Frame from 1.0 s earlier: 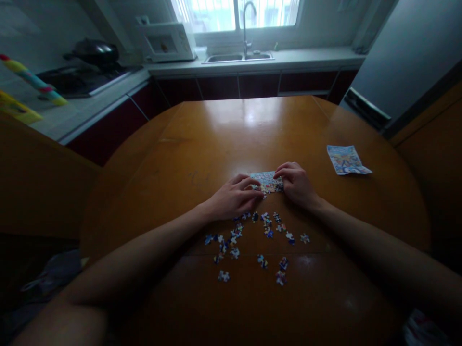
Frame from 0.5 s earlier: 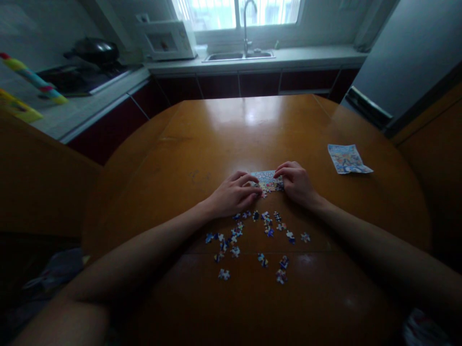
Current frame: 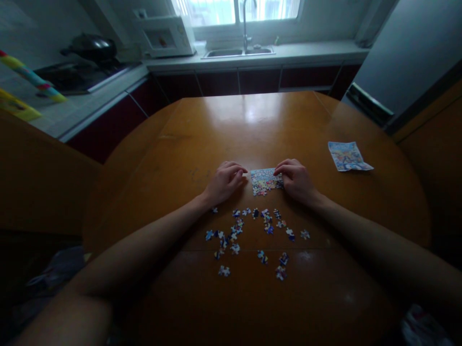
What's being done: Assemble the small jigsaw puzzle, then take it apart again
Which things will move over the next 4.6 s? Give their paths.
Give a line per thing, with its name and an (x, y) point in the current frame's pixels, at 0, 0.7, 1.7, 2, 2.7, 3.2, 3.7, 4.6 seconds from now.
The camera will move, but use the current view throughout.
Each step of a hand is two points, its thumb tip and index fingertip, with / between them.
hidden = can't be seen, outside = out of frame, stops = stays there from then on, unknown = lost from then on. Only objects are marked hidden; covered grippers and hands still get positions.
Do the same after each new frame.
right hand: (283, 174)/(274, 179) (284, 174)/(275, 178) (283, 174)/(276, 178) (283, 173)/(275, 178) (283, 174)/(275, 179) (284, 174)/(275, 178) (277, 177)/(272, 178) (285, 213)/(285, 217)

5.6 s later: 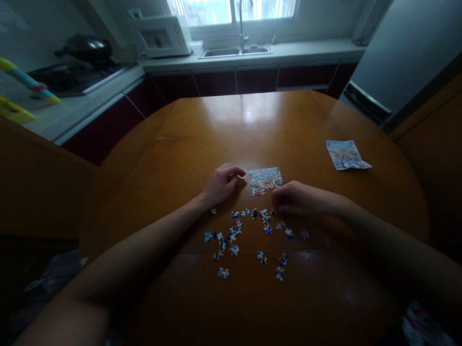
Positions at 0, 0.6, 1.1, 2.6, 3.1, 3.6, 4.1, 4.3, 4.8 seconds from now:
small multicolored jigsaw piece: (274, 210) (265, 190) (264, 191) (268, 191) (268, 190) (268, 190) hidden hidden hidden
left hand: (236, 178)/(244, 177) (252, 199)/(264, 197) (252, 198)/(265, 195) (255, 200)/(265, 194) (255, 200)/(265, 194) (255, 200)/(266, 193) (252, 196)/(260, 176) stops
right hand: (280, 211)/(280, 214) (273, 191)/(269, 194) (269, 193)/(270, 195) (274, 189)/(271, 196) (282, 168)/(276, 164) (281, 168)/(276, 166) (267, 194)/(260, 173) (267, 196)/(259, 174) (268, 192)/(260, 175)

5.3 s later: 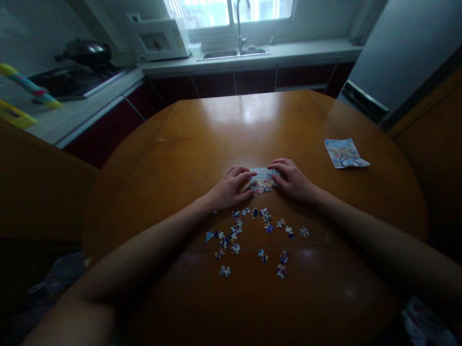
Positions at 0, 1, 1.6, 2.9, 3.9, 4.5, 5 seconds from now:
left hand: (253, 192)/(259, 175) (246, 178)/(249, 176) (243, 177)/(249, 175) (240, 176)/(248, 175) (237, 172)/(243, 171) stops

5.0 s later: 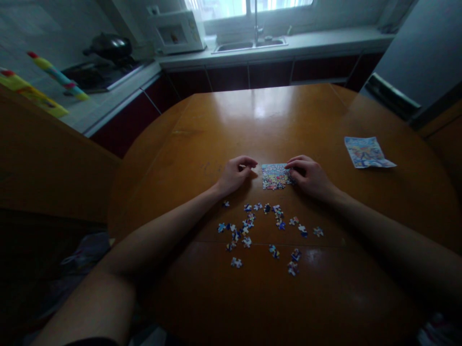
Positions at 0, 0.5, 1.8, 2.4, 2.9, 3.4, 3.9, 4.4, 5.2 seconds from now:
pale blue jigsaw piece: (318, 232) (318, 232) (318, 232) (322, 235) (302, 171) (288, 181) stops
left hand: (250, 167)/(256, 166) (252, 219)/(256, 221) (253, 169)/(249, 176) (254, 170)/(251, 178) (255, 172)/(250, 179) stops
right hand: (290, 171)/(286, 171) (293, 167)/(288, 167) (320, 218)/(318, 224) (326, 238)/(325, 245) (305, 173)/(300, 170) (292, 182)/(287, 183) (288, 185)/(288, 187) (288, 187)/(288, 188) (294, 180)/(286, 181)

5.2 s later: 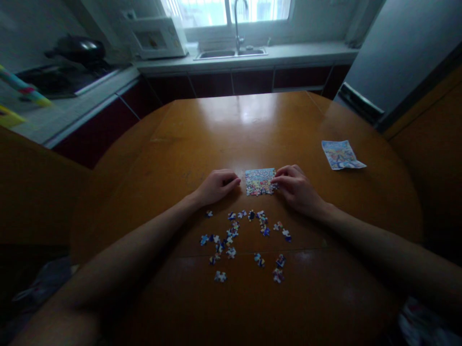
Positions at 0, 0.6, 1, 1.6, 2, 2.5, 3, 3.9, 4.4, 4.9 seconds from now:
left hand: (240, 181)/(233, 189) (240, 181)/(234, 188) (240, 181)/(234, 188) (240, 181)/(235, 188) (240, 181)/(234, 188) (251, 200)/(265, 191) (251, 204)/(265, 192) (249, 193)/(252, 163) (250, 195)/(253, 166) (250, 194)/(253, 170)
right hand: (277, 186)/(269, 186) (283, 179)/(273, 178) (279, 177)/(275, 165) (279, 175)/(275, 164) (282, 174)/(277, 161) (270, 187)/(270, 167) (269, 185)/(270, 167) (289, 170)/(282, 160) (277, 188)/(272, 170) (277, 184)/(274, 171)

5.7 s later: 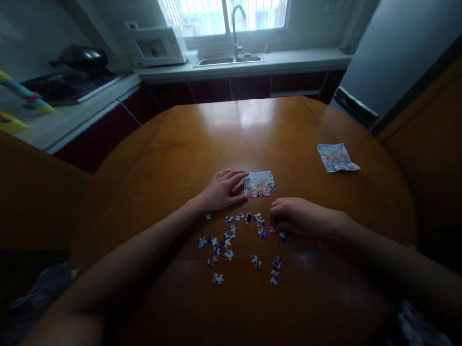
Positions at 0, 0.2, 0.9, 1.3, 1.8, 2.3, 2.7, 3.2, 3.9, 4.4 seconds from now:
pale pink and white jigsaw piece: (274, 229) (274, 229) (274, 229) (272, 231) (270, 233) (273, 239) (272, 237) (274, 238) (273, 192) (272, 192)
right hand: (278, 227)/(278, 231) (279, 226)/(278, 229) (280, 229)/(279, 229) (278, 230)/(277, 232) (274, 231)/(275, 233) (273, 235)/(275, 241) (274, 235)/(275, 236) (279, 236)/(278, 240) (277, 194)/(276, 195) (275, 190)/(273, 192)

